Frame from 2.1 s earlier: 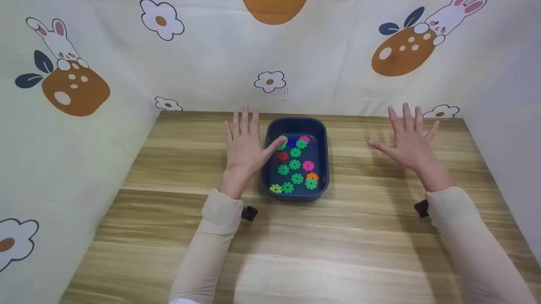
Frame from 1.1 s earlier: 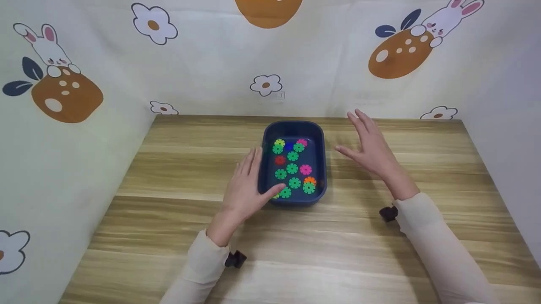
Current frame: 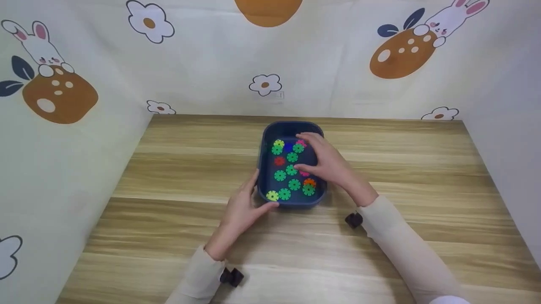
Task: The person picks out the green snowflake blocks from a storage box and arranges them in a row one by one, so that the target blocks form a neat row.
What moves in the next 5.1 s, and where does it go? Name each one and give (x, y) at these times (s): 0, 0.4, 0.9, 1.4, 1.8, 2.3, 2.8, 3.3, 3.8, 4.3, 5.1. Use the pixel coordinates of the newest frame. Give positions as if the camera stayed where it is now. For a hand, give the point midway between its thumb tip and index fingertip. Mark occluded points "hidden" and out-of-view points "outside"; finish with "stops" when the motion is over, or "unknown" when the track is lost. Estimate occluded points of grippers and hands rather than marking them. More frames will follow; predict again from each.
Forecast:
green snowflake block: (285, 194) (285, 194) (285, 194) (285, 195) (285, 196) (282, 188) (290, 175) (301, 162) (306, 154) (312, 149) (321, 144)
right hand: (292, 153) (278, 169) (279, 192) (282, 194) (279, 193) (277, 184) (286, 171) (299, 158) (305, 151) (311, 147) (322, 141)

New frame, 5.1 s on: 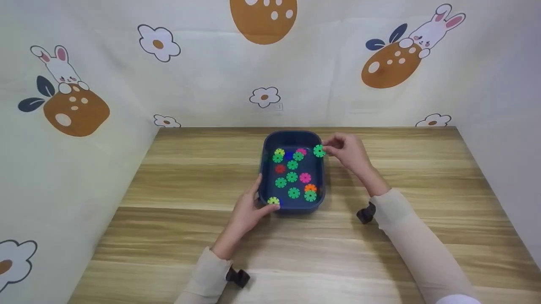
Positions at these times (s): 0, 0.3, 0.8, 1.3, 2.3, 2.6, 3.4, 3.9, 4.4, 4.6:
green snowflake block: (319, 151) (323, 149) (329, 148) (333, 151) (336, 159) stops
right hand: (319, 149) (324, 148) (332, 147) (336, 150) (339, 158) (339, 158) (341, 155) (339, 150) (333, 146) (330, 146)

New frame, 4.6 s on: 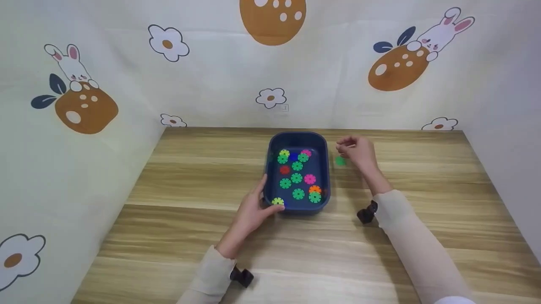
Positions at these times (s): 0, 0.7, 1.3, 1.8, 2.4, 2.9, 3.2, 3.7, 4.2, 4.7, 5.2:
green snowflake block: (285, 183) (285, 183) (285, 183) (285, 183) (285, 183) (285, 183) (285, 184) (283, 183) (282, 181) (283, 176) (286, 172)
right hand: (335, 148) (322, 148) (310, 152) (297, 157) (284, 169) (284, 184) (283, 185) (280, 181) (279, 178) (281, 174) (285, 168)

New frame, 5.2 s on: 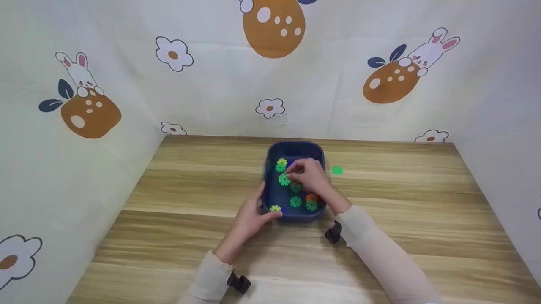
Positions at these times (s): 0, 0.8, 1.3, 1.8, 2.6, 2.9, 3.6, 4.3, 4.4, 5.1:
green snowflake block: (284, 179) (298, 163) (313, 151) (329, 150) (346, 160) (350, 169) stops
right hand: (283, 176) (299, 161) (314, 150) (331, 149) (348, 161) (351, 169) (351, 171) (350, 169) (349, 168) (337, 155)

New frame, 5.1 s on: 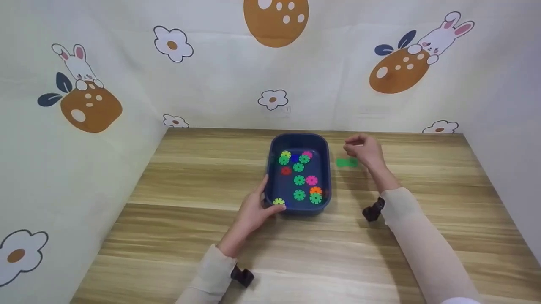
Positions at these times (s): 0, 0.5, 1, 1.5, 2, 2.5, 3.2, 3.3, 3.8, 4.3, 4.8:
green snowflake block: (284, 160) (284, 160) (284, 160) (284, 160) (284, 160) (280, 170) (283, 177) (282, 177) (284, 174) (286, 165) (300, 154)
right hand: (342, 147) (327, 143) (308, 145) (290, 151) (284, 160) (280, 171) (282, 178) (281, 176) (282, 172) (285, 162) (299, 151)

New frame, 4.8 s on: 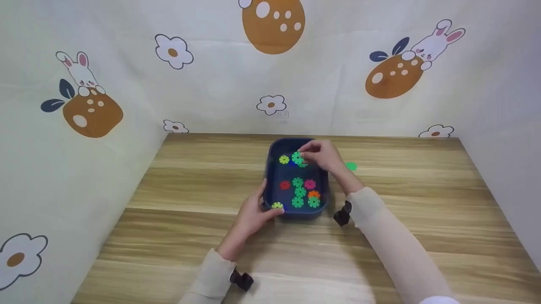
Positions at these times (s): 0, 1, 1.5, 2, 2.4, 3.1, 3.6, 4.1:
green snowflake block: (298, 158) (325, 149) (341, 150) (351, 156) (360, 159) (361, 166) stops
right hand: (297, 155) (326, 148) (342, 149) (353, 155) (361, 159) (362, 164) (362, 167) (361, 162)

